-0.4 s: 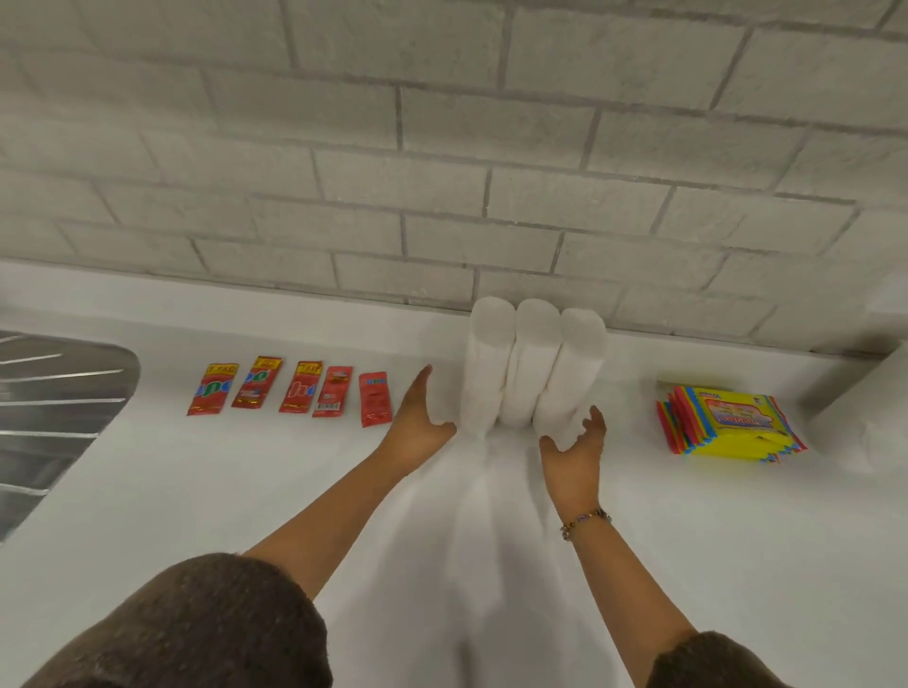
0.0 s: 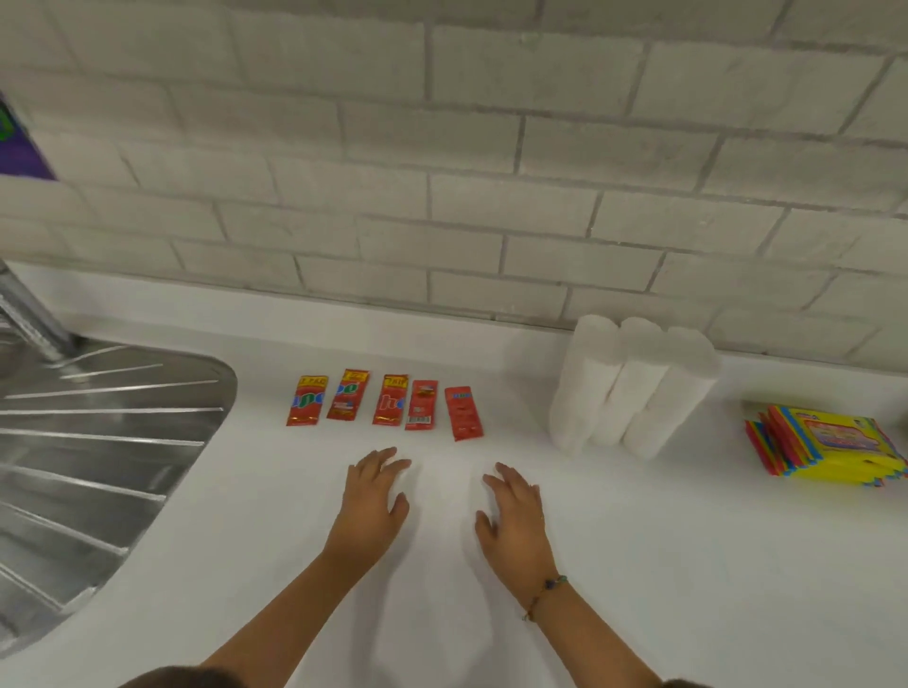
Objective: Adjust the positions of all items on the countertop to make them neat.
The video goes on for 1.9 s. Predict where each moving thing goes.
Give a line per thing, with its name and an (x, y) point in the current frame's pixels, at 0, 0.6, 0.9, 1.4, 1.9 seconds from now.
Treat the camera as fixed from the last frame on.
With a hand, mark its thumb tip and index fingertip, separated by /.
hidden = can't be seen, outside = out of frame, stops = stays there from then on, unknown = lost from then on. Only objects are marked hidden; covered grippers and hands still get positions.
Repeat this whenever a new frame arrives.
red sachet with yellow top: (308, 400) (303, 393) (313, 389) (346, 389) (346, 386)
red sachet with yellow top: (349, 394) (349, 394) (348, 394) (370, 397) (369, 395)
plain red sachet: (463, 413) (461, 409) (458, 406) (443, 402) (438, 400)
left hand: (404, 487)/(406, 456) (331, 426)/(322, 398) (335, 419)/(325, 393) (362, 419)/(363, 397) (358, 410)/(362, 394)
right hand: (479, 509)/(484, 472) (420, 438)/(450, 412) (411, 437)/(440, 409) (392, 435)/(415, 407) (398, 434)/(417, 404)

